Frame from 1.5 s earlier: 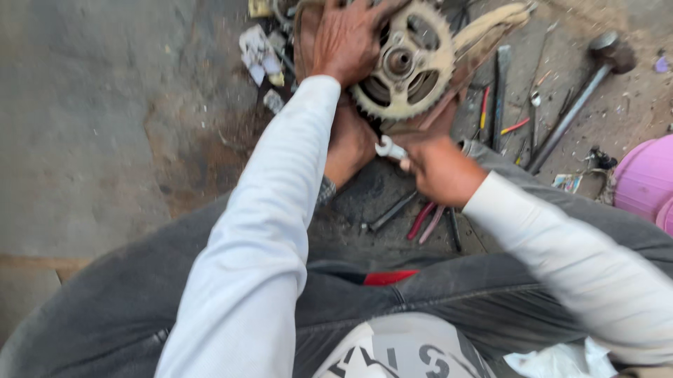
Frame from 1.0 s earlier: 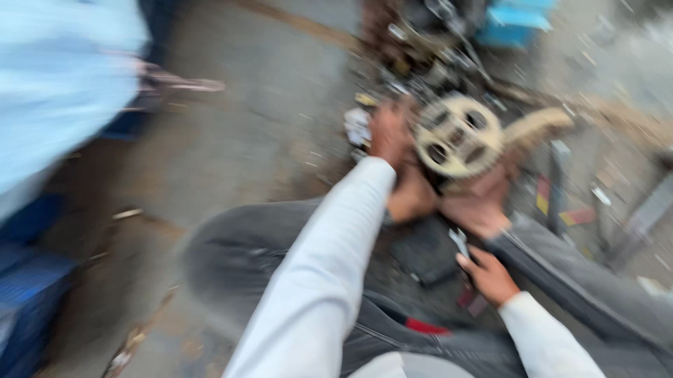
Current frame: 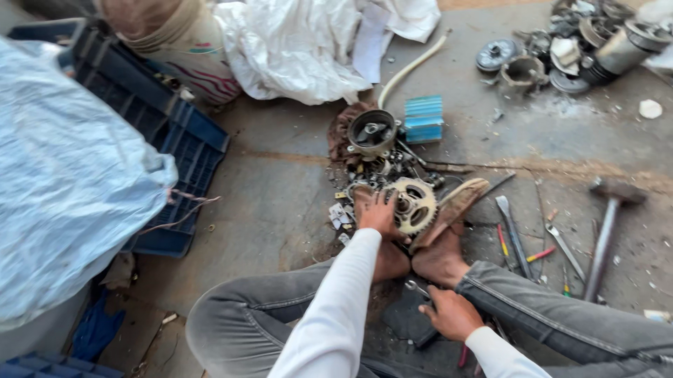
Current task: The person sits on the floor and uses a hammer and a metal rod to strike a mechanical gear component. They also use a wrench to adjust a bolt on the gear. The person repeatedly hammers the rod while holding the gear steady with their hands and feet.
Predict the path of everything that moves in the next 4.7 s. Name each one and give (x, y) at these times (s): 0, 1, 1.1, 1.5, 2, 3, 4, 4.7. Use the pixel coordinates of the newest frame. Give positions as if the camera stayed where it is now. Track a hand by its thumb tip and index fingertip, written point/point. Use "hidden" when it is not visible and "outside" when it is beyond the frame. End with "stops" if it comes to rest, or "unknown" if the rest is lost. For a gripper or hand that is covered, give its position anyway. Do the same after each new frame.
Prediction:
small silver open-end wrench: (422, 292) (418, 287) (415, 287) (414, 286) (414, 285) (416, 284) (420, 277) (535, 222)
toothed sprocket gear with hub: (407, 206) (400, 199) (399, 198) (400, 197) (400, 195) (399, 194) (402, 193) (410, 193)
left hand: (407, 241)/(394, 187) (420, 227)/(393, 188) (420, 226)/(393, 186) (411, 231)/(392, 186) (411, 234)/(394, 188) (410, 231)/(394, 185) (393, 231)/(395, 178) (384, 224)/(375, 203)
right hand: (421, 306)/(432, 296) (414, 307)/(425, 296) (413, 308)/(424, 297) (411, 307)/(422, 296) (413, 305)/(420, 296) (412, 307)/(422, 297) (424, 289)/(427, 284) (542, 226)/(555, 224)

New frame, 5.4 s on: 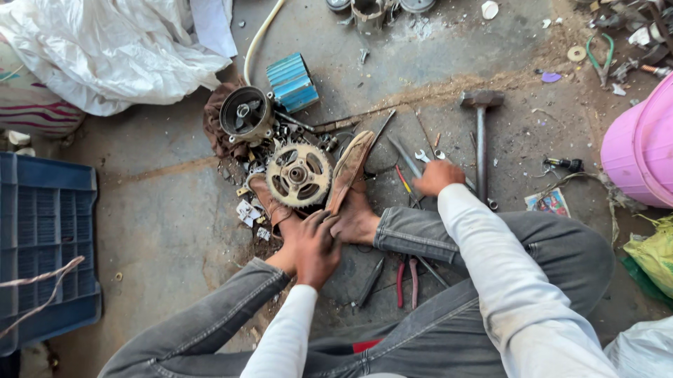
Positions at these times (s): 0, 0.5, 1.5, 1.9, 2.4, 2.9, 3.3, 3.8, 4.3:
steel chisel rod: (413, 166) (399, 188) (351, 205) (326, 205) (321, 208) (315, 209) (318, 211) (323, 203) (323, 204)
heavy metal-handled hammer: (482, 142) (482, 142) (491, 125) (505, 107) (451, 215) (415, 246) (413, 253) (407, 252) (395, 249)
left hand: (339, 237)/(336, 215) (409, 201)/(403, 182) (390, 202)/(378, 205) (359, 203)/(357, 198) (360, 207)/(359, 199) (363, 203)/(359, 199) (367, 202)/(360, 199) (370, 198)/(365, 190) (365, 195)/(365, 184)
right hand: (418, 180)/(426, 174) (408, 188)/(406, 166) (482, 140)/(489, 142) (484, 130)/(490, 129) (430, 250)/(437, 242) (407, 259)/(409, 241) (405, 264)/(409, 246) (398, 259)/(411, 241) (395, 249)/(395, 246)

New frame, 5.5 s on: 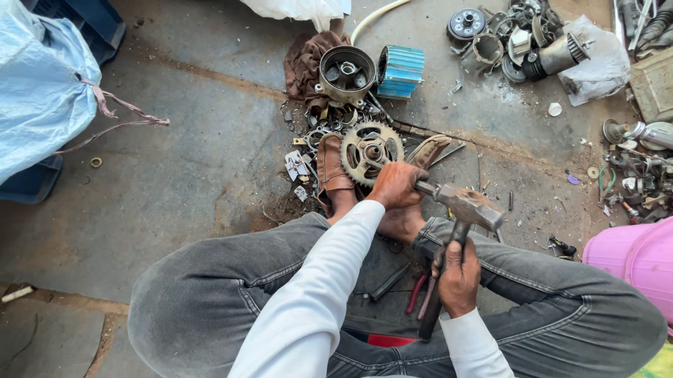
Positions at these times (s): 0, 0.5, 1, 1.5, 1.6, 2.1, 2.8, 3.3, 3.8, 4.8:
steel chisel rod: (405, 178) (408, 175) (405, 192) (412, 184) (408, 175) (406, 166) stops
heavy metal-handled hammer: (456, 242) (481, 250) (467, 261) (459, 248) (458, 247) (455, 243) (453, 240) (459, 231) (458, 264) (451, 254)
left hand: (424, 187)/(424, 184) (425, 185)/(426, 175) (418, 193)/(425, 173) (427, 197)/(428, 189) (424, 188)/(425, 181) (424, 177)/(422, 173) (424, 178)/(422, 175) (423, 181)/(422, 175) (429, 165)/(424, 164) (419, 173)/(415, 174)
right hand: (455, 241)/(445, 246) (475, 247)/(464, 247) (465, 245)/(451, 246) (465, 243)/(450, 249) (463, 242)/(449, 246) (460, 237)/(446, 242) (457, 233)/(444, 238) (456, 226)/(448, 232) (461, 248)/(449, 253) (455, 244)/(442, 251)

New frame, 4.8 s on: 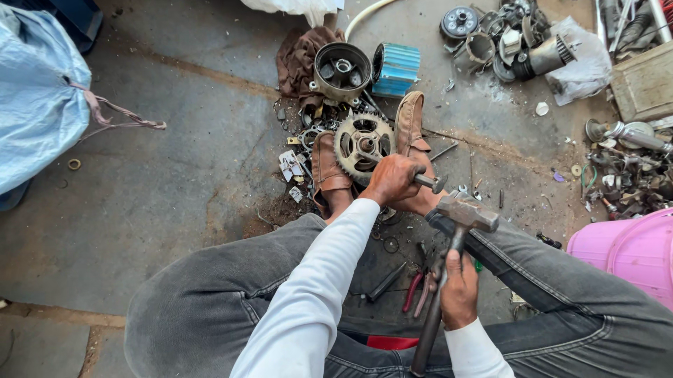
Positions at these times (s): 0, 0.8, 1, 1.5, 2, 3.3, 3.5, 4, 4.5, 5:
steel chisel rod: (401, 171) (398, 170) (398, 168) (392, 166) (381, 166) (310, 176) (313, 181) (374, 174) (395, 173) (398, 168)
heavy metal-handled hammer: (451, 260) (440, 229) (468, 240) (589, 305) (431, 239) (435, 249) (434, 248) (456, 248) (475, 246) (469, 244)
left hand: (416, 179)/(412, 179) (412, 179)/(406, 177) (412, 173)/(406, 173) (409, 177)/(406, 172) (392, 196)/(397, 184) (354, 182)/(330, 160) (354, 179)/(330, 164) (400, 188)/(392, 179) (419, 184)/(408, 182) (422, 172)/(416, 172)
right hand: (455, 250)/(442, 257) (434, 230)/(434, 230) (454, 237)/(449, 234) (506, 261)/(504, 248) (427, 237)/(421, 235) (433, 239)/(423, 247) (434, 239)/(424, 245) (455, 237)/(446, 246) (465, 237)/(463, 243) (458, 235)/(457, 241)

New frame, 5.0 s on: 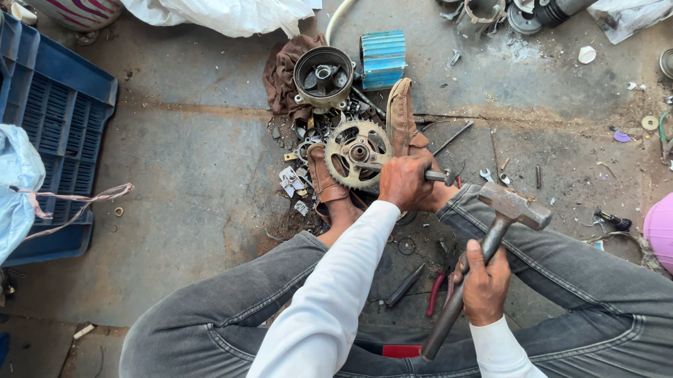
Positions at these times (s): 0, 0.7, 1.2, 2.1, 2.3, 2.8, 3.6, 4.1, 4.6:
steel chisel rod: (404, 171) (405, 169) (404, 163) (392, 163) (390, 162) (391, 161) (394, 157) (387, 160) (389, 156)
heavy metal-handled hammer: (487, 252) (467, 232) (487, 256) (480, 244) (479, 243) (478, 243) (666, 248) (497, 235) (487, 241)
left hand: (431, 171)/(425, 172) (424, 169)/(419, 167) (420, 166)/(425, 160) (415, 162)/(409, 163) (413, 159)/(410, 159) (417, 152)/(413, 152) (417, 152)/(415, 148) (412, 159)/(411, 145) (412, 146)/(410, 147)
right hand: (472, 242)/(473, 248) (453, 226)/(465, 225) (444, 229)/(452, 221) (462, 237)/(469, 240) (462, 235)/(467, 238) (460, 236)/(467, 240) (510, 206)/(519, 210) (476, 236)/(484, 238) (467, 239)/(474, 238)

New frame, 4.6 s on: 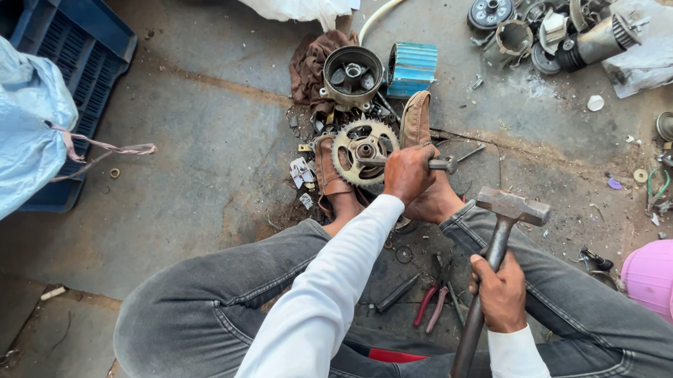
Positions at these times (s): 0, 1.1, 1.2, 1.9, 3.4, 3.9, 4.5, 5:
steel chisel rod: (408, 164) (409, 161) (409, 163) (407, 166) (342, 135) (339, 153) (337, 154) (335, 160)
heavy metal-handled hammer: (493, 262) (505, 253) (524, 251) (607, 238) (498, 270) (488, 272) (471, 289) (476, 294)
toothed sprocket gear with hub: (365, 151) (365, 151) (365, 151) (365, 151) (379, 163) (383, 166) (390, 166) (394, 162)
left hand: (433, 159)/(431, 159) (434, 159)/(432, 156) (434, 160)/(433, 156) (432, 164)/(432, 158) (357, 143)/(351, 141) (361, 145)/(350, 139) (361, 138)/(360, 143) (363, 137)/(366, 137)
right hand: (474, 258)/(480, 258) (485, 248)/(494, 250) (502, 245)/(511, 247) (561, 238)/(580, 238) (477, 268)/(487, 271) (467, 271)/(478, 272) (451, 292)/(461, 291) (455, 296)/(461, 294)

